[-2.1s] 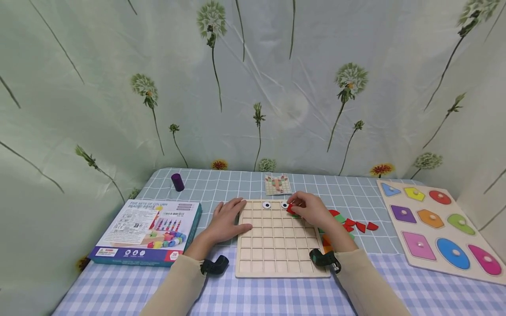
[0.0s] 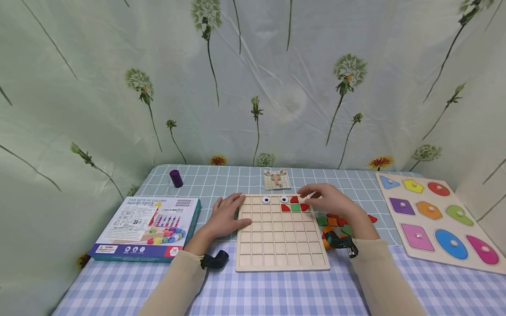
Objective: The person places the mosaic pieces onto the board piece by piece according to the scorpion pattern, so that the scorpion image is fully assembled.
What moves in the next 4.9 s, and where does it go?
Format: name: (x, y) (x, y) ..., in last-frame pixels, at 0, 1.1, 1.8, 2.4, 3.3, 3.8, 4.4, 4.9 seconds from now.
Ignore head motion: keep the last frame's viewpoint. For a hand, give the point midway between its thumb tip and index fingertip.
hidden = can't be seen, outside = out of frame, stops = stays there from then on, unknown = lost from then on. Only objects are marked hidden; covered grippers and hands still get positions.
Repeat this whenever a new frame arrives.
orange square mosaic piece: (333, 221) (331, 220) (324, 205) (299, 197) (282, 204) (279, 206) stops
right hand: (299, 200) (328, 223) (322, 207) (297, 198) (281, 205) (277, 206) stops

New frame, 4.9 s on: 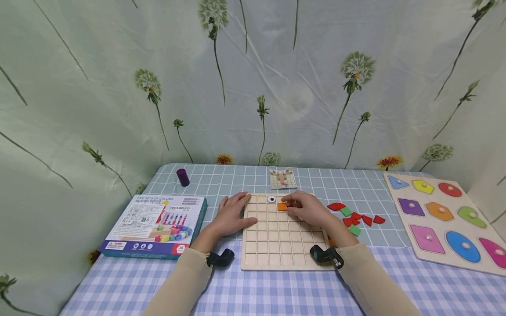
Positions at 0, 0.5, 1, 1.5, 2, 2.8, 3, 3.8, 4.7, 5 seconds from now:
red quarter-circle mosaic piece: (333, 207) (333, 207) (333, 207) (333, 207) (333, 207) (339, 205) (338, 205) (330, 201) (312, 192) (304, 192)
right hand: (282, 205) (282, 207) (295, 199) (324, 192) (329, 204) (331, 208) (332, 207) (326, 202) (310, 191) (302, 192)

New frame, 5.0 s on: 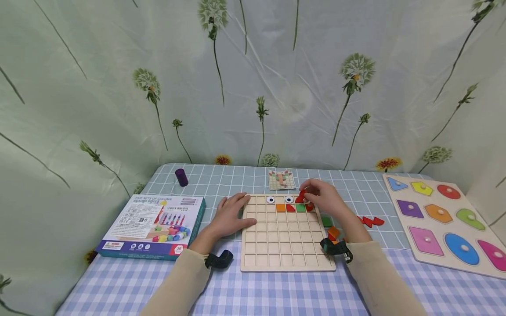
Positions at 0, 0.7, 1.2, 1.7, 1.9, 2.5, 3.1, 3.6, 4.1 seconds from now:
red quarter-circle mosaic piece: (303, 193) (283, 200) (275, 204) (272, 206) stops
right hand: (301, 193) (280, 199) (271, 205) (272, 207) (272, 209) (270, 210) (271, 213) stops

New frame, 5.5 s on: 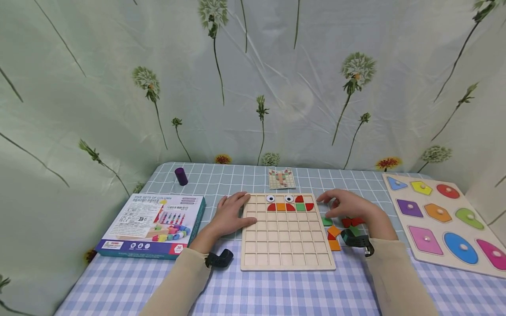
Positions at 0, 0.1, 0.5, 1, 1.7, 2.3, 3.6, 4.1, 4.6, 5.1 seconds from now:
green square mosaic piece: (327, 221) (327, 221) (326, 220) (325, 215) (320, 205) (310, 200) (265, 204) (262, 206) stops
right hand: (319, 211) (320, 215) (324, 221) (323, 219) (318, 206) (307, 201) (262, 204) (259, 208) stops

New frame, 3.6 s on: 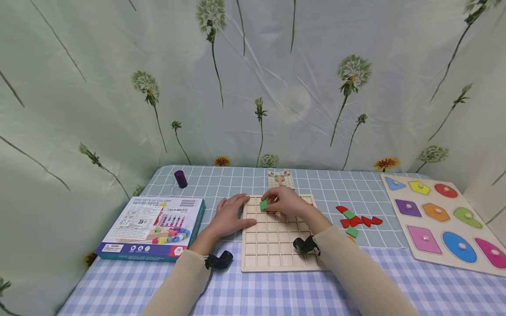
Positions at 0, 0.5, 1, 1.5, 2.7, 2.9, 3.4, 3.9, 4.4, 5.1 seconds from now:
right hand: (261, 205) (258, 209) (258, 210) (261, 210) (286, 202) (292, 199) (317, 195) (331, 204) (337, 209) (335, 209)

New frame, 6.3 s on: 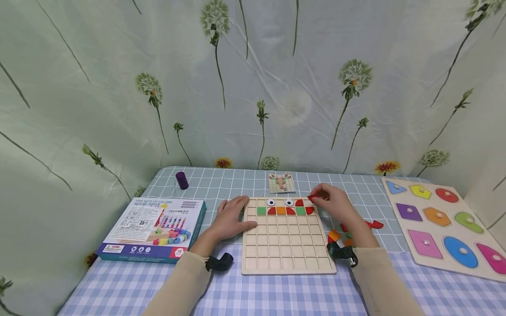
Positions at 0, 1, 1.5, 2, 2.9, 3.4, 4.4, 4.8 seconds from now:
red quarter-circle mosaic piece: (311, 197) (296, 202) (284, 205) (272, 204) (262, 201) stops
right hand: (311, 197) (292, 200) (281, 205) (269, 202) (257, 200) stops

